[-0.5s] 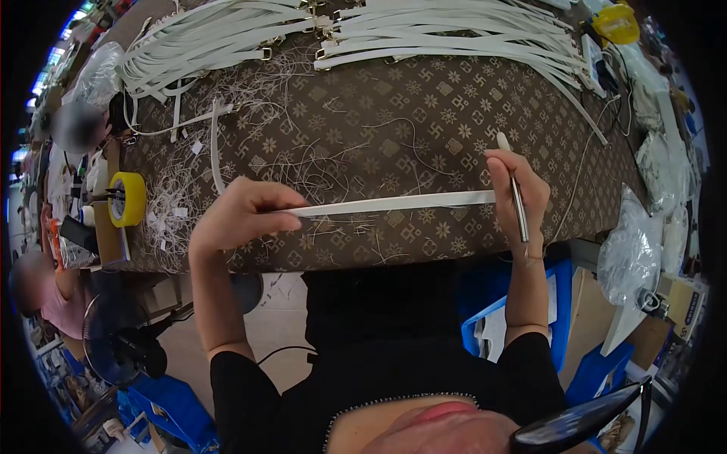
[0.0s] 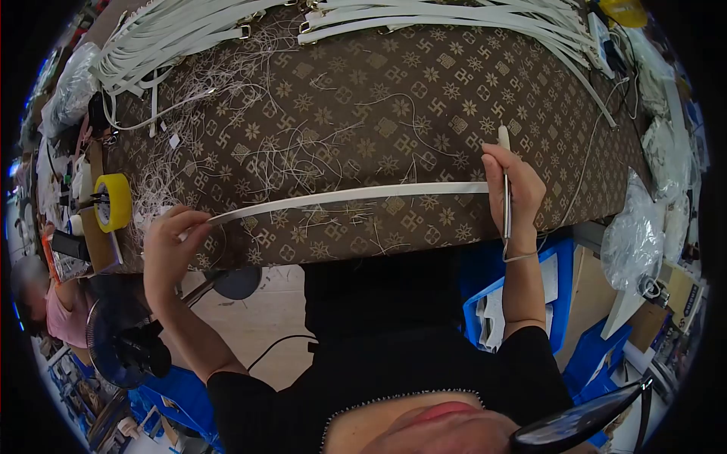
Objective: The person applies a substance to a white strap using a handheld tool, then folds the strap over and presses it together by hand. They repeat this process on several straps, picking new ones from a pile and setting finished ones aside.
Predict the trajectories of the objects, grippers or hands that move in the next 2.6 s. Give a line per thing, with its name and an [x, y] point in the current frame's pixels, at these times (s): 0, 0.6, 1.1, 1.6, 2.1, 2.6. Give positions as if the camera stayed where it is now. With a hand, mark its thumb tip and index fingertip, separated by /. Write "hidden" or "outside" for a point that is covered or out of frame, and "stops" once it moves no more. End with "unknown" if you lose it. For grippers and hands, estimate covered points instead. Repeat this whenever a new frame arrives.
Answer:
long white strap: [341, 195] [326, 202] [318, 209] [317, 207] [310, 214] [310, 202]
slim metal tool with cream tip: [507, 187] [497, 208] [471, 214] [476, 213] [471, 210] [470, 216]
left hand: [208, 225]/[205, 213] [353, 214]/[379, 197] [354, 222]/[376, 201] [384, 208]/[386, 198] [378, 216]/[384, 211] [385, 221]/[389, 193]
right hand: [483, 155]/[487, 150] [470, 186]/[475, 177] [445, 205]/[443, 190] [449, 202]/[447, 188] [441, 199]/[439, 183] [439, 205]/[440, 189]

